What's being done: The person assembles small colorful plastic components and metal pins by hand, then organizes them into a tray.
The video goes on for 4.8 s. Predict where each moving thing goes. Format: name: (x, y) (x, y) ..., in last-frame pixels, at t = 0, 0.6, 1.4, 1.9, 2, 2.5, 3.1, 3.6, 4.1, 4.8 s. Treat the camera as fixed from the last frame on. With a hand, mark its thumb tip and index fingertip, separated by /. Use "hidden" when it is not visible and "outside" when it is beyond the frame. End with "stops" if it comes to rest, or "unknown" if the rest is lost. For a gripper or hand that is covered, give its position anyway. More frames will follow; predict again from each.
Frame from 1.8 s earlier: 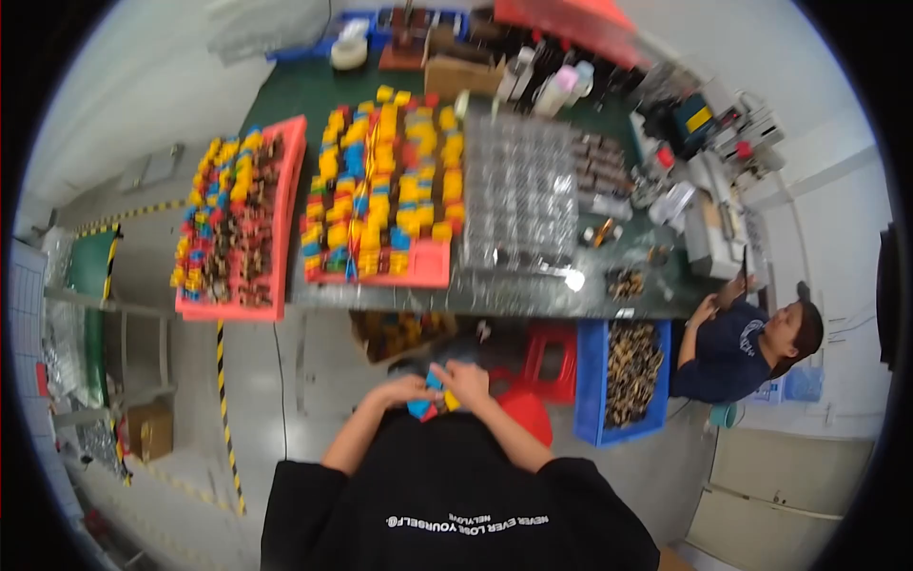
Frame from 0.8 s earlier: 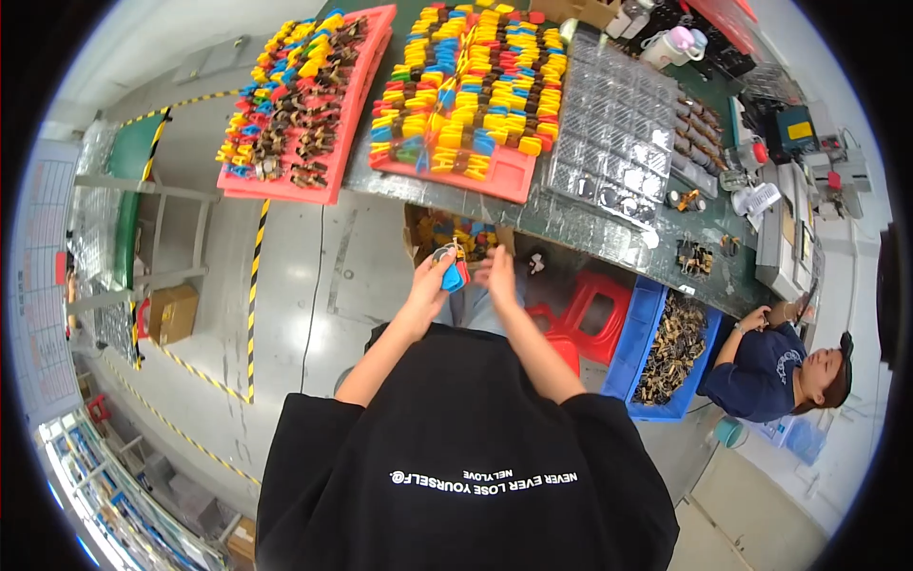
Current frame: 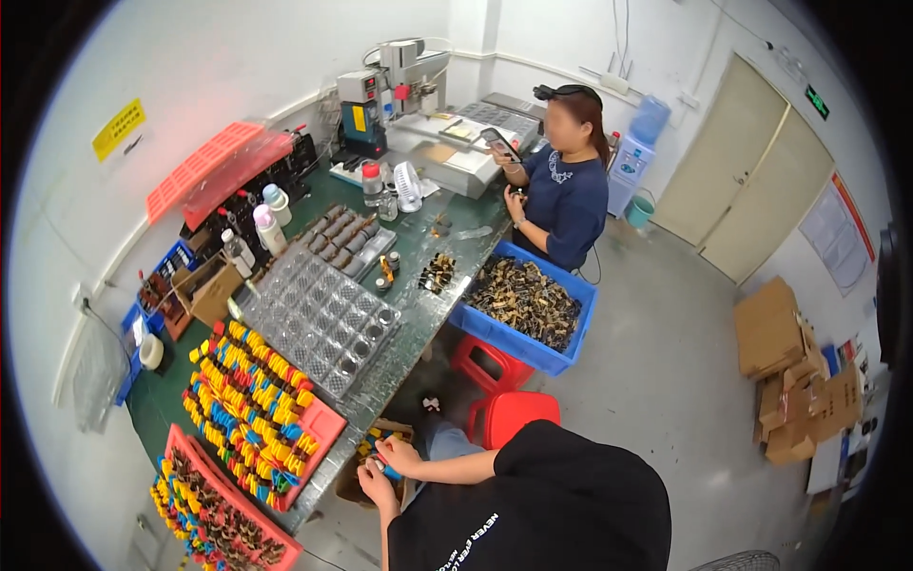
round metal component with flex tab: hidden hidden (377, 499) (383, 439) (368, 423) (327, 373) (331, 380) (326, 376) (334, 379) (334, 379)
round metal component with flex tab: hidden hidden (387, 490) (402, 410) (396, 392) (368, 301) stops
left hand: (368, 458)/(376, 466) (374, 466)/(383, 478) (377, 487)/(389, 501) (375, 430)/(392, 433) (362, 422)/(370, 419) (351, 392)/(340, 378) (350, 394)/(331, 390) (338, 396)/(334, 387) (309, 415)/(298, 401) (351, 404)/(354, 406)
right hand: (376, 440)/(384, 447) (382, 439)/(393, 459) (377, 474)/(385, 479) (403, 400)/(405, 406) (398, 380)/(399, 385) (368, 305)/(367, 300) (377, 322)/(371, 319) (374, 325)/(367, 322) (374, 325)/(367, 323) (320, 410)/(341, 399)

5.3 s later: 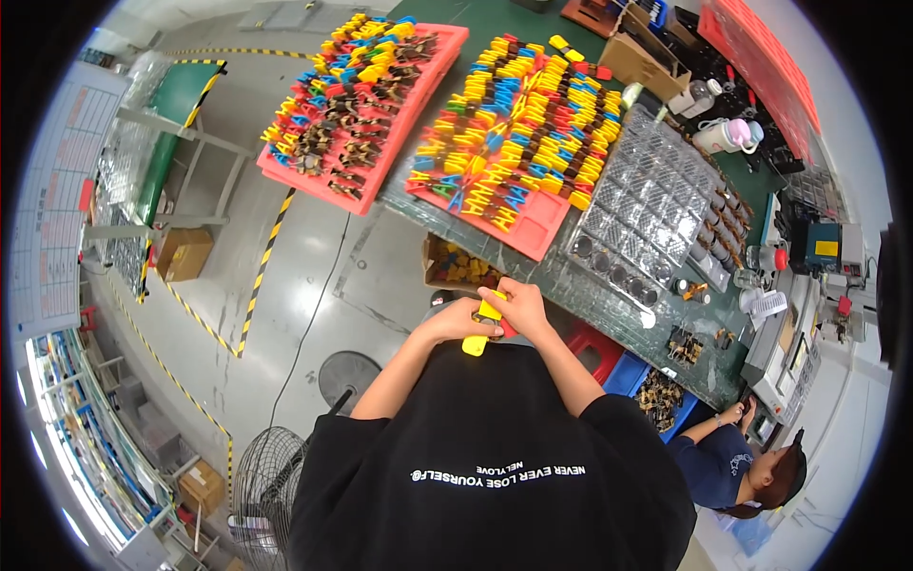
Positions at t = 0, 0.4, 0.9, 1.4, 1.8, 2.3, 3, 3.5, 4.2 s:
round metal component with flex tab: (482, 318) (444, 330) (433, 337) (418, 282) (431, 306) (433, 289) (429, 293) (421, 293) (466, 331)
round metal component with flex tab: hidden hidden hidden hidden (470, 289) hidden hidden hidden (488, 309)
yellow and red plastic clips: (495, 310) (464, 324) (465, 326) hidden hidden hidden hidden hidden hidden
yellow plastic clips: (474, 344) (437, 355) (425, 356) (430, 305) (464, 311) (449, 309) (456, 304) (471, 301) hidden
left hand: (499, 335)/(497, 325) (460, 347)/(462, 342) (447, 352)/(446, 343) (426, 280)/(427, 281) (448, 298)/(445, 294) (439, 284)/(436, 293) (430, 287)/(425, 301) (424, 287)/(419, 302) (482, 297)/(479, 310)
right hand: (482, 292)/(505, 300) (460, 298)/(472, 314) (475, 309)/(476, 319) (465, 290)/(447, 293) (487, 293)/(468, 297) (460, 290)/(459, 296) (481, 284)/(466, 295) (495, 285)/(482, 295) (502, 302)/(497, 303)

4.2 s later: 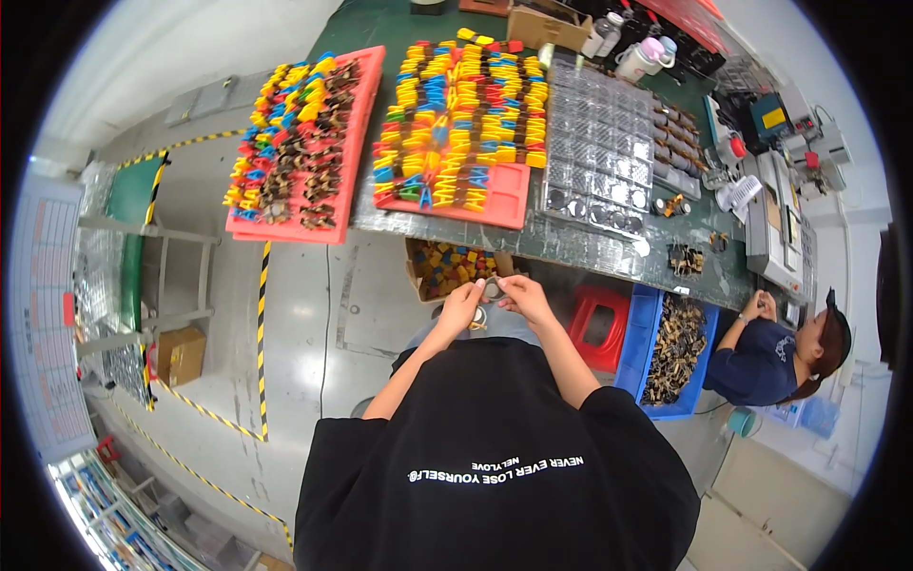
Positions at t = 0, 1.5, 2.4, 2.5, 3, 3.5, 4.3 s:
round metal component with flex tab: (478, 317) (604, 184) stops
round metal component with flex tab: (491, 290) (622, 192) stops
round metal components with flex tabs: hidden hidden (520, 178) (518, 205) (524, 271) (506, 304) (422, 289)
yellow and red plastic clips: hidden hidden (514, 159) (514, 184) (522, 253) (509, 284) hidden
blue and yellow plastic clips: hidden hidden (525, 193) (527, 222) (517, 290) (493, 321) (442, 295)
left hand: (481, 280)/(482, 297) (559, 194)/(570, 172) (521, 175)/(516, 174) (522, 199)/(520, 197) (525, 266)/(523, 255) (511, 308)/(504, 298) (427, 285)/(426, 286)
right hand: (501, 280)/(497, 284) (595, 217)/(599, 199) (586, 212)/(595, 191) (589, 201)/(599, 185) (510, 233)/(521, 246) (499, 261)/(511, 275) (465, 273)/(446, 295)

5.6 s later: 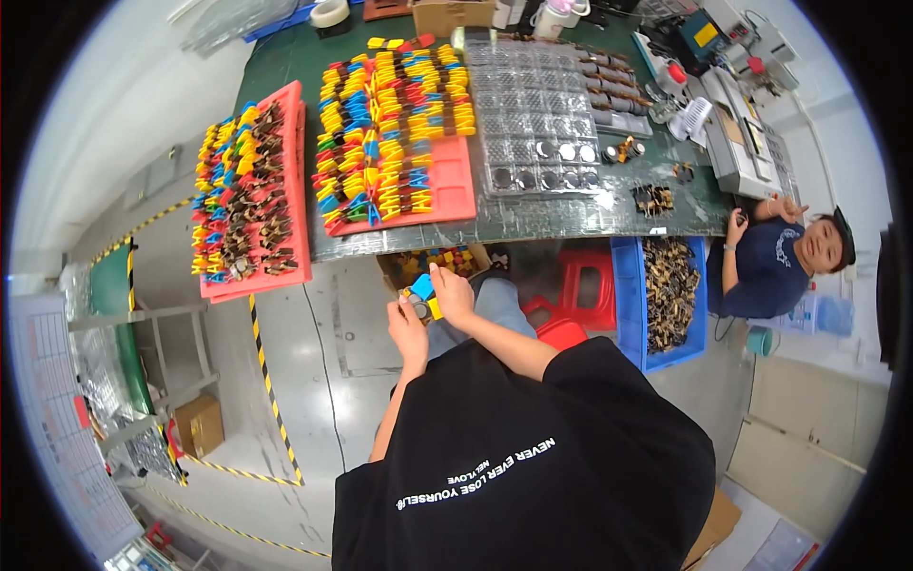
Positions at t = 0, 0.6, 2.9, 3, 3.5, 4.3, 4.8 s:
round metal components with flex tabs: (414, 303) (413, 315) (510, 150) stops
round metal components with flex tabs: hidden hidden (487, 265) (476, 291) (406, 324) (416, 298) (408, 300)
blue and yellow plastic clips: (427, 294) (429, 268) hidden hidden hidden hidden hidden
yellow plastic clips: hidden hidden (494, 248) (483, 277) (457, 281) hidden hidden
yellow and blue plastic clips: hidden hidden (473, 293) (463, 318) (416, 345) (444, 294) (434, 293)
left hand: (402, 299)/(406, 307) (396, 309)/(406, 318) (496, 268)/(490, 257) (484, 295)/(479, 286) (412, 323)/(412, 320) (415, 291)/(419, 298) (403, 291)/(407, 300)
right hand: (433, 266)/(438, 284) (432, 258)/(439, 273) (475, 229)/(498, 237) (460, 254)/(486, 263) (457, 250)/(461, 271) (447, 262)/(443, 286) (437, 265)/(438, 281)

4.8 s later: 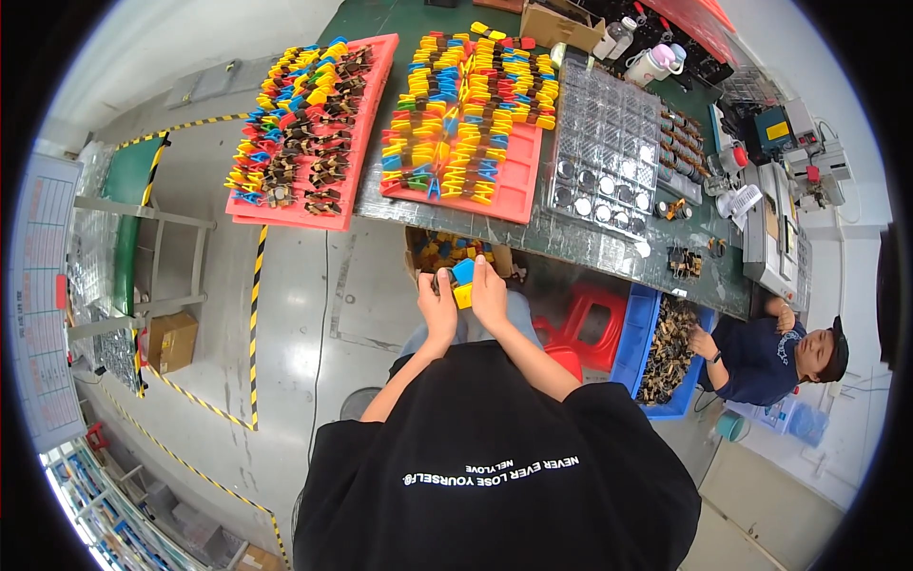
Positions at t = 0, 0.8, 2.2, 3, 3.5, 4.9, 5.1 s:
round metal components with flex tabs: (442, 281) (447, 297) (636, 172) stops
round metal component with flex tab: hidden hidden hidden (546, 245) (443, 315) (430, 292) (444, 299)
round metal component with flex tab: hidden hidden hidden hidden (455, 312) (437, 301) (444, 283)
yellow and blue plastic clips: (464, 283) (456, 264) hidden hidden hidden hidden hidden
yellow and red plastic clips: hidden hidden hidden (553, 234) (499, 287) hidden hidden
yellow plastic clips: hidden hidden hidden (534, 270) (444, 337) (486, 283) (474, 261)
left hand: (440, 270)/(440, 282) (453, 281)/(454, 293) (525, 128)/(531, 112) (547, 246)/(541, 251) (448, 314)/(449, 314) (425, 284)/(427, 293) (441, 279)/(446, 291)
right hand: (482, 257)/(474, 272) (487, 267)/(491, 275) (645, 213)/(646, 198) (546, 204)/(549, 225) (504, 256)/(501, 274) (498, 258)/(485, 278) (488, 256)/(492, 264)

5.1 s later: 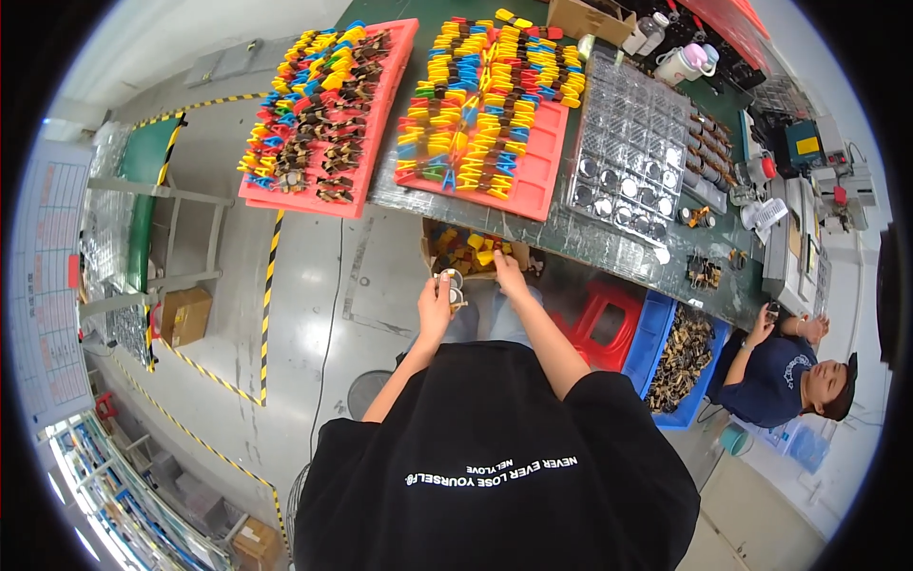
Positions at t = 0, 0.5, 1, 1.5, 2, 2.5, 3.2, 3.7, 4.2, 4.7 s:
round metal component with flex tab: (452, 294) (552, 262) (610, 146) stops
round metal component with flex tab: (452, 278) (592, 237) (632, 154) stops
yellow plastic clips: hidden hidden hidden hidden (587, 169) (526, 250) (490, 302) (478, 257) hidden hidden
blue and yellow plastic clips: hidden hidden hidden hidden (595, 209) (525, 299) (483, 346) (445, 302) (472, 280) (471, 283)
round metal components with flex tabs: hidden hidden hidden hidden (590, 189) (515, 270) (477, 315) (426, 285) (455, 275) (449, 280)
left hand: (450, 273)/(455, 285) (554, 248)/(551, 253) (597, 158)/(607, 151) (530, 96)/(536, 83) (600, 190)/(593, 176) (538, 283)/(521, 259) (497, 329)/(497, 320) (432, 284)/(438, 279) (456, 272)/(454, 273) (451, 271)/(448, 274)
right hand: (500, 250)/(505, 258) (592, 241)/(592, 238) (628, 178)/(630, 168) (641, 218)/(642, 208) (629, 173)/(623, 165) (537, 233)/(537, 233) (474, 276)/(498, 285) (497, 240)/(493, 256) (489, 257)/(472, 274) (482, 258)/(475, 275)

